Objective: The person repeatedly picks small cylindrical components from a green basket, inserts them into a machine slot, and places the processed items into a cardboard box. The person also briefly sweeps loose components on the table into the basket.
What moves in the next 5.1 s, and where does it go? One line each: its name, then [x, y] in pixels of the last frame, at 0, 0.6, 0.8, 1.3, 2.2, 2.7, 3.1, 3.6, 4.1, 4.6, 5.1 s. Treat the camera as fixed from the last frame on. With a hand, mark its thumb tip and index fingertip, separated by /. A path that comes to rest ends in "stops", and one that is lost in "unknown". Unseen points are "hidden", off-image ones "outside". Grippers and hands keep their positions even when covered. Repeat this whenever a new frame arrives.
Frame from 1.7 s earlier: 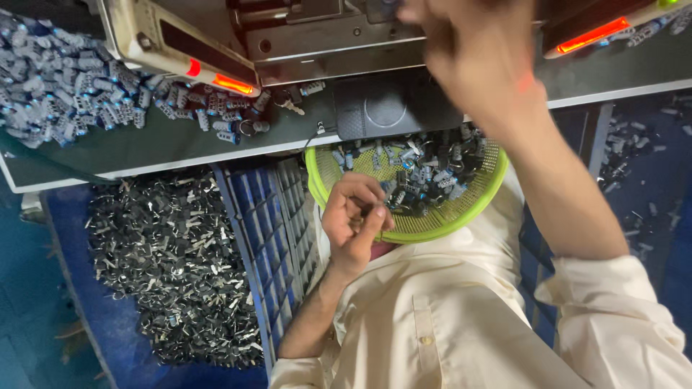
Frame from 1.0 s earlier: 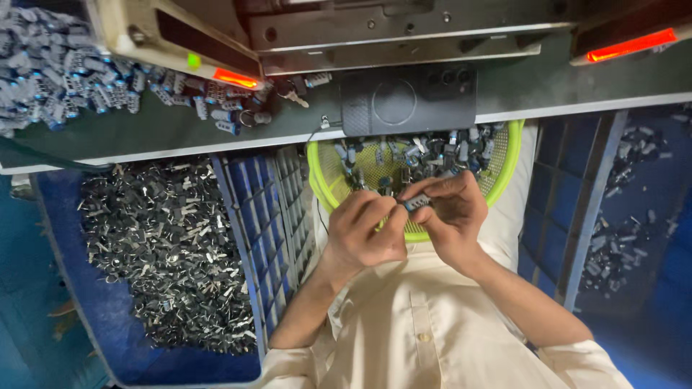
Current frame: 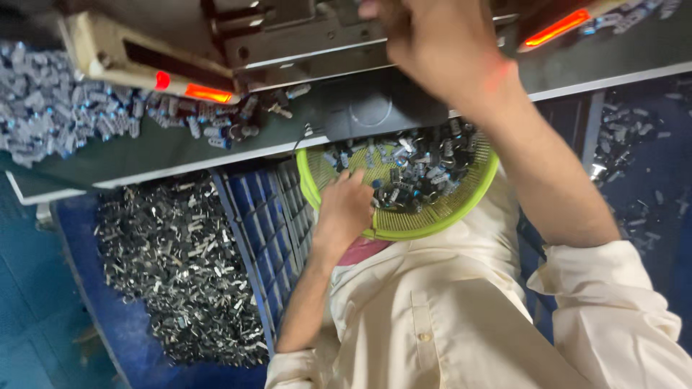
grey lock cylinder with blue cap: [395, 35] [368, 8] outside hidden hidden hidden hidden hidden hidden hidden hidden
grey lock cylinder with blue cap: hidden [403, 206] [407, 195] [433, 177] outside outside hidden hidden hidden hidden hidden
grey lock cylinder with blue cap: hidden hidden hidden hidden hidden hidden [398, 188] outside hidden hidden hidden
left hand: [368, 205]/[366, 202] [376, 220]/[380, 192] [392, 206]/[389, 194] [379, 225]/[385, 214] [337, 209]/[348, 210] [391, 208]/[386, 196] [352, 226]/[350, 222] [298, 217]/[325, 201] [390, 203]/[388, 197] [366, 184]/[368, 172] [379, 145]/[376, 127]
right hand: [404, 24]/[395, 26] [411, 212]/[410, 201] [418, 196]/[418, 189] [435, 177]/[445, 164] [405, 126]/[388, 104] [405, 207]/[399, 200] [397, 187]/[408, 176] outside [405, 176]/[397, 190] [410, 184]/[396, 160] [412, 143]/[428, 127]

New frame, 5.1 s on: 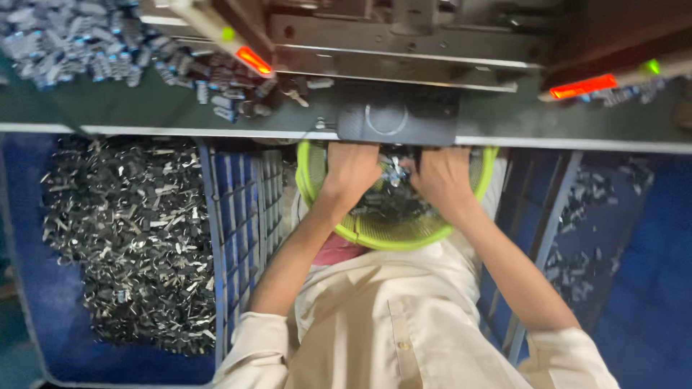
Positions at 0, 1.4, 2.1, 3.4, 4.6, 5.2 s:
grey lock cylinder with blue cap: hidden hidden [428, 178] [422, 15] hidden hidden
grey lock cylinder with blue cap: hidden hidden hidden [409, 209] hidden [390, 26]
left hand: [374, 157]/[375, 139] [398, 218]/[395, 203] [369, 213]/[375, 209] [379, 220]/[390, 205] [402, 197]/[403, 183] [388, 236]/[381, 215]
right hand: [405, 162]/[423, 151] [418, 222]/[416, 219] [422, 183]/[447, 174] [413, 214]/[426, 203] [427, 37]/[408, 14] [407, 228]/[406, 221]

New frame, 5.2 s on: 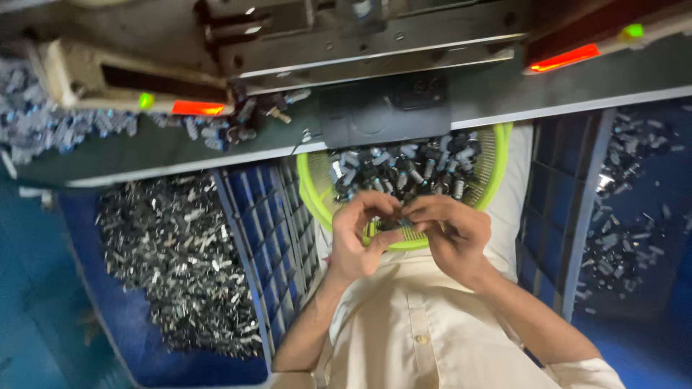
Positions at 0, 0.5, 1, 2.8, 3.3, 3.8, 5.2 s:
grey lock cylinder with blue cap: [404, 220] [431, 194] hidden hidden hidden hidden hidden
grey lock cylinder with blue cap: hidden hidden hidden hidden [389, 223] [414, 204] outside
black-headed key: [386, 225] [369, 242] hidden hidden hidden hidden hidden
left hand: [401, 231]/[390, 210] [387, 240]/[381, 227] [367, 240]/[372, 244] [385, 173]/[376, 160] [389, 230]/[371, 213] [387, 220]/[391, 209] [379, 218]/[366, 203]
right hand: [423, 218]/[418, 212] [428, 199]/[446, 180] unknown

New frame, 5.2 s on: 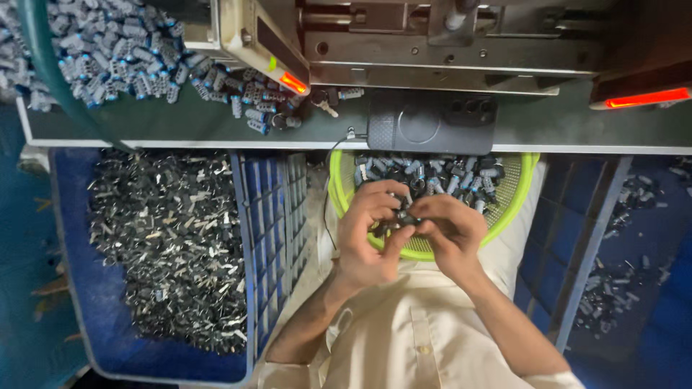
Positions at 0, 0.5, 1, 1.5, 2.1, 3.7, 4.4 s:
grey lock cylinder with blue cap: [408, 217] [425, 212] hidden hidden hidden hidden hidden
left hand: [405, 226]/[394, 210] [399, 221]/[409, 214] [394, 215]/[398, 199] [416, 174]/[404, 160] [415, 223]/[418, 203] [381, 234]/[375, 238] [405, 225]/[416, 221]
right hand: [414, 220]/[413, 212] [427, 214]/[436, 200] [486, 62]/[479, 61] unknown

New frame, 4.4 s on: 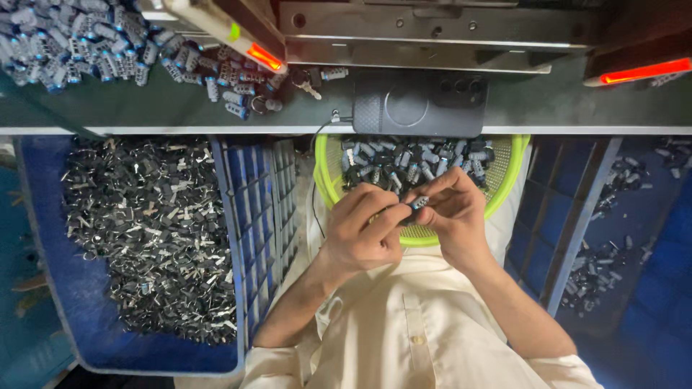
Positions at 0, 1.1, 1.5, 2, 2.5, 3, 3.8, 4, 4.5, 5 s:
grey lock cylinder with blue cap: hidden hidden [412, 205] [452, 182] [454, 107] outside hidden hidden hidden hidden
grey lock cylinder with blue cap: hidden hidden hidden hidden hidden [394, 197] [450, 165] [497, 26] outside hidden
left hand: [393, 211]/[404, 206] [392, 184]/[394, 177] [399, 213]/[394, 204] [385, 217]/[384, 208] [360, 217]/[370, 218] [376, 209]/[374, 204] [365, 233]/[363, 233] [384, 217]/[385, 212] [367, 194]/[364, 188] [379, 172]/[380, 167]

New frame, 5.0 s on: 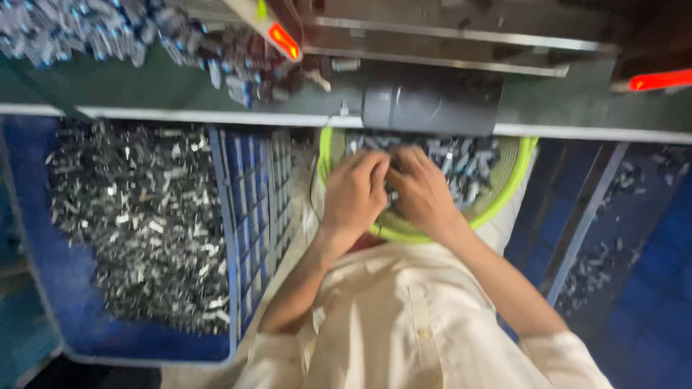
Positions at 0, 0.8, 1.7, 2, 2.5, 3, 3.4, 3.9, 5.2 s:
grey lock cylinder with blue cap: hidden [426, 206] outside outside outside hidden hidden hidden hidden
grey lock cylinder with blue cap: hidden hidden hidden hidden [420, 204] [475, 149] [500, 161] [526, 173] [375, 161]
left hand: [383, 167]/[384, 162] [405, 218]/[412, 212] [370, 219]/[366, 218] [374, 213]/[364, 202] [390, 211]/[397, 203] [325, 217]/[331, 194] [377, 187]/[375, 173] [404, 155]/[406, 141] [360, 165]/[357, 150]
right hand: [400, 191]/[389, 175] [426, 214]/[445, 200] outside [394, 207]/[398, 172] [424, 204]/[445, 196] [457, 143]/[490, 143] [432, 186]/[438, 184] [528, 187]/[530, 171] [389, 170]/[388, 160]

